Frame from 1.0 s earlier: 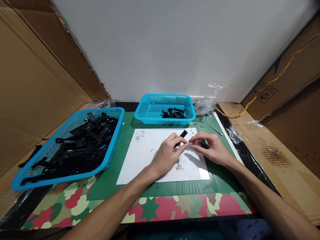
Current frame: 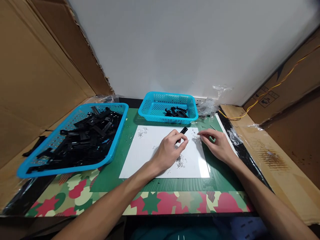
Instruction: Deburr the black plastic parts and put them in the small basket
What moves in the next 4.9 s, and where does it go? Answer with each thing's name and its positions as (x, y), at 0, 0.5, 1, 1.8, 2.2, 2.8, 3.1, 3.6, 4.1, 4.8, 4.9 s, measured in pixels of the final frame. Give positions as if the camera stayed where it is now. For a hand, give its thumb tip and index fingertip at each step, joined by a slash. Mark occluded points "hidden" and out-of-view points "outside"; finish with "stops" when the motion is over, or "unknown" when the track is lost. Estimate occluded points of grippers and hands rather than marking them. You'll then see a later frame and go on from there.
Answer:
black plastic part: (182, 133) (186, 136) (188, 134) (186, 135) (185, 135) (190, 133) (193, 135) (196, 137) (196, 137) (193, 144) (190, 146)
left hand: (188, 140)/(188, 143) (193, 139)/(194, 143) (193, 141)/(197, 141) (193, 143)/(194, 142) (193, 142)/(192, 145) (193, 141)/(190, 128) (198, 146)/(195, 132) (198, 149)/(196, 137) (198, 150)/(195, 137) (192, 141)/(197, 143) (192, 140)/(196, 141)
right hand: (201, 136)/(198, 137) (198, 141)/(193, 142) (198, 140)/(195, 140) (195, 143)/(192, 144) (196, 142)/(193, 143) (199, 144)/(198, 148) (197, 147)/(197, 152) (197, 148)/(198, 154) (196, 150)/(196, 155) (199, 144)/(194, 147) (198, 144)/(195, 146)

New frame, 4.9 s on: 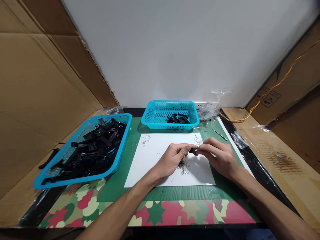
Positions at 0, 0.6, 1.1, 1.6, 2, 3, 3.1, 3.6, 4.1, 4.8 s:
thin metal deburring tool: (219, 135) (220, 133) (217, 135) (197, 140) (196, 140) (195, 143) (195, 143) (201, 143) (201, 144) (212, 133)
left hand: (193, 146)/(199, 146) (191, 153)/(191, 149) (192, 156)/(193, 154) (193, 156)/(195, 153) (194, 156)/(194, 157) (193, 155)/(196, 155) (193, 155)/(196, 154) (194, 156)/(196, 152) (196, 157)/(198, 154) (193, 154)/(195, 150)
right hand: (201, 149)/(197, 151) (218, 135)/(219, 135) (218, 138)/(222, 141) (195, 147)/(198, 151) (195, 148)/(197, 152) (195, 150)/(200, 159) (195, 149)/(199, 157) (196, 151)/(199, 151) (198, 152)/(198, 155) (205, 141)/(204, 143)

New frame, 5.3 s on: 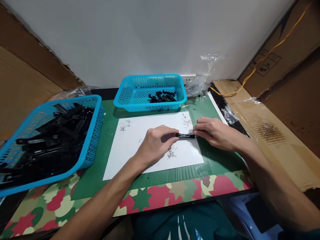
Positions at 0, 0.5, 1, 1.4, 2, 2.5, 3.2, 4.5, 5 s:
black plastic part: (184, 135) (185, 135) (184, 135) (175, 137) (175, 139) (175, 125) (168, 118) (175, 125) (176, 135)
thin metal deburring tool: (194, 131) (196, 130) (199, 128) (182, 125) (172, 135) (200, 114) (191, 117) stops
left hand: (177, 138)/(180, 133) (179, 137)/(182, 132) (179, 138)/(181, 134) (180, 140)/(181, 137) (181, 141)/(182, 140) (172, 131)/(171, 128) (167, 125)/(171, 126) (176, 133)/(180, 134) (181, 140)/(183, 136)
right hand: (194, 132)/(197, 140) (195, 132)/(197, 141) (198, 125)/(197, 129) (182, 129)/(183, 134) (180, 133)/(184, 139) (198, 117)/(207, 123) (184, 127)/(182, 129) (178, 131)/(180, 133) (187, 129)/(189, 134)

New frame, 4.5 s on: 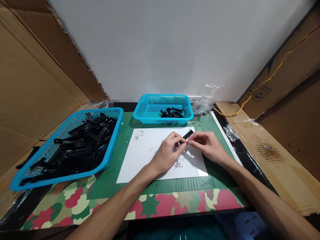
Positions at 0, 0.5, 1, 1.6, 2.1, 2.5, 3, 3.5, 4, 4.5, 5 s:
black plastic part: (186, 137) (185, 146) (186, 147) (186, 148) (185, 147) (185, 148) (186, 147) (186, 148) (181, 141) (165, 111) hidden
thin metal deburring tool: (203, 129) (203, 129) (203, 129) (203, 129) (203, 129) (204, 131) (202, 131) (195, 136) (204, 125) hidden hidden
left hand: (186, 143)/(189, 145) (189, 151)/(191, 147) (189, 150)/(192, 147) (190, 152)/(192, 148) (188, 151)/(191, 148) (187, 152)/(189, 148) (186, 152)/(189, 148) (186, 152)/(190, 149) (183, 142)/(186, 141) (170, 112)/(171, 109) (143, 111)/(146, 111)
right hand: (188, 142)/(189, 144) (194, 141)/(196, 146) (193, 143)/(194, 147) (194, 144)/(195, 147) (192, 144)/(194, 148) (206, 135)/(210, 136) (200, 135)/(202, 137) (194, 140)/(195, 142) (200, 132)/(206, 138) (205, 130)/(207, 133) (196, 136)/(197, 139)

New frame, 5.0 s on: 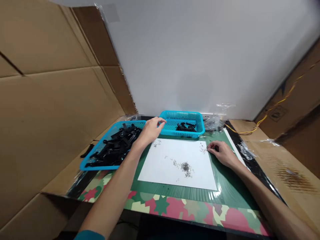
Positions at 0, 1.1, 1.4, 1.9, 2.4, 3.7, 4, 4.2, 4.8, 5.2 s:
black plastic part: hidden hidden hidden (122, 142) (179, 144) (195, 153) (195, 156) (197, 157) stops
left hand: (163, 123)/(165, 123) (126, 143)/(120, 141) (126, 145)/(121, 144) (124, 142)/(119, 141) (179, 143)/(181, 145) (189, 155)/(196, 148) (192, 160)/(196, 157) (194, 162)/(197, 159) (195, 162)/(197, 161) (195, 161)/(197, 162)
right hand: (208, 148)/(208, 151) (211, 145)/(213, 142) (211, 146)/(212, 145) (210, 145)/(209, 147) (205, 150)/(205, 146) (203, 150)/(205, 155) (204, 153)/(205, 158) (205, 155)/(205, 158) (204, 156)/(206, 160) (205, 157)/(206, 161)

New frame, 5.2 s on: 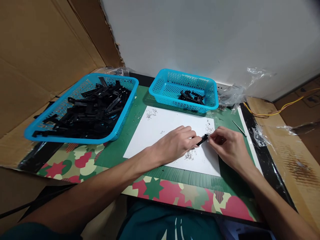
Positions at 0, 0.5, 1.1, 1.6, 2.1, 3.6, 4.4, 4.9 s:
black plastic part: (202, 140) (200, 139) (200, 137) (201, 137) (202, 138) (198, 126) (197, 129) (201, 126)
thin metal deburring tool: (239, 129) (239, 129) (236, 132) (221, 124) (220, 125) hidden hidden hidden
left hand: (198, 143)/(200, 143) (197, 144)/(199, 142) (195, 141)/(199, 138) (197, 141)/(200, 139) (197, 143)/(198, 141) (199, 131)/(201, 129) (206, 133)/(207, 131) (201, 131)/(205, 128)
right hand: (210, 138)/(211, 143) (216, 133)/(216, 138) (230, 132)/(232, 135) (211, 131)/(212, 133) (211, 131)/(211, 134) (219, 124)/(218, 128) (208, 131)/(204, 130) (212, 129)/(206, 130)

